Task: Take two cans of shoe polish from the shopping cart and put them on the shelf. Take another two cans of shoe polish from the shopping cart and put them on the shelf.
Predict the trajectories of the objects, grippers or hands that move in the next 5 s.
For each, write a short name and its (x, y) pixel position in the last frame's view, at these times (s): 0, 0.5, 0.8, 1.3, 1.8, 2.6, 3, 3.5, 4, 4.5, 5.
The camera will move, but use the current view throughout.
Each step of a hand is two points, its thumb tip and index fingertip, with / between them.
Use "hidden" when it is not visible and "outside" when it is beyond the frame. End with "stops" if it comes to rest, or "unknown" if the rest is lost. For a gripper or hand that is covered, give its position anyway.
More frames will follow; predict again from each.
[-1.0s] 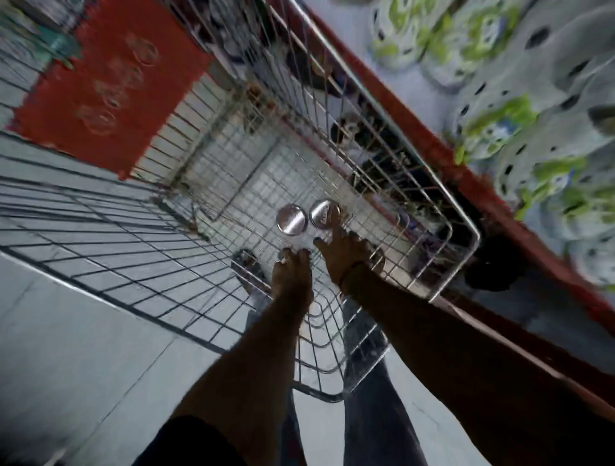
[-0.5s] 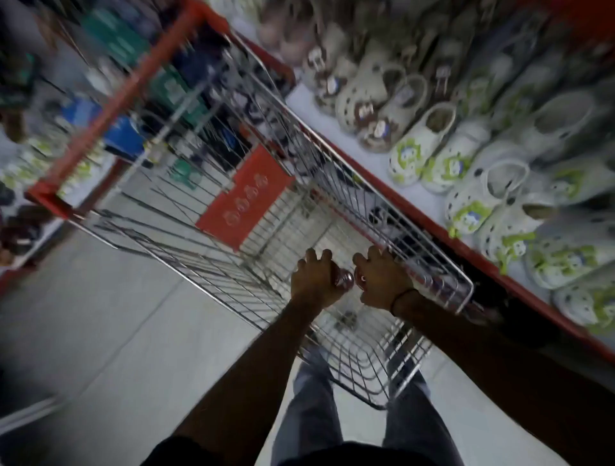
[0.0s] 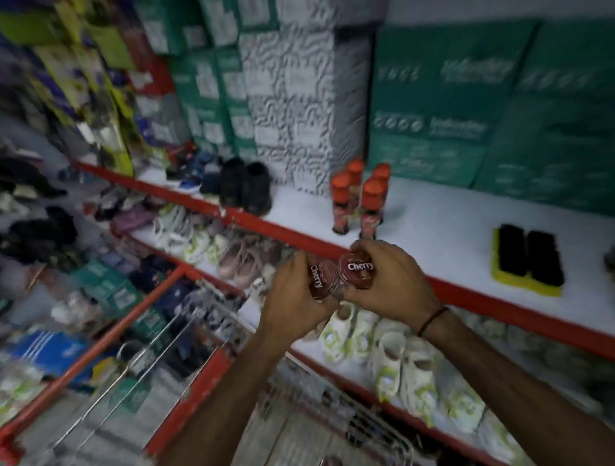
round maroon shoe polish tin: (322, 278) (423, 242) (431, 227) (431, 227) stops
round maroon shoe polish tin: (357, 268) (454, 243) (463, 230) stops
round maroon shoe polish tin: hidden hidden hidden hidden hidden outside outside (246, 343) (418, 243) (434, 245) (435, 244)
round maroon shoe polish tin: hidden hidden hidden hidden hidden outside outside (287, 332) (453, 256) (464, 251) (467, 252)
left hand: (335, 302)/(314, 270) (429, 251)/(426, 243) (430, 233)/(443, 227) (429, 236)/(433, 224) (412, 233)/(416, 216) outside outside (264, 356)/(251, 327) (413, 264)/(416, 243) (434, 258)/(437, 240) (435, 236)/(433, 220)
right hand: (344, 293)/(351, 256) (444, 246)/(451, 237) (453, 232)/(460, 227) (454, 233)/(462, 224) (438, 218)/(443, 204) outside/(320, 449) outside (280, 348)/(294, 316) (443, 269)/(456, 247) (451, 261)/(468, 248) (459, 248)/(474, 229)

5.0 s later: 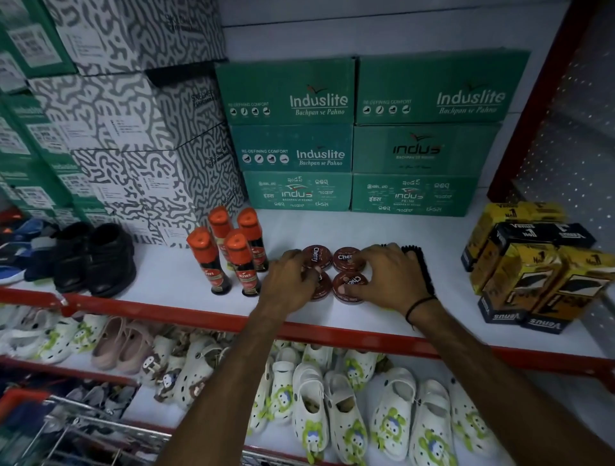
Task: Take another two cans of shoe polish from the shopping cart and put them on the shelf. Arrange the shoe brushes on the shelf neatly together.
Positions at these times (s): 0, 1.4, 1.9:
left hand: (317, 276)/(314, 257) (384, 309)/(388, 267) (377, 310)/(396, 277)
right hand: (340, 286)/(351, 259) (410, 307)/(411, 257) (423, 309)/(409, 268)

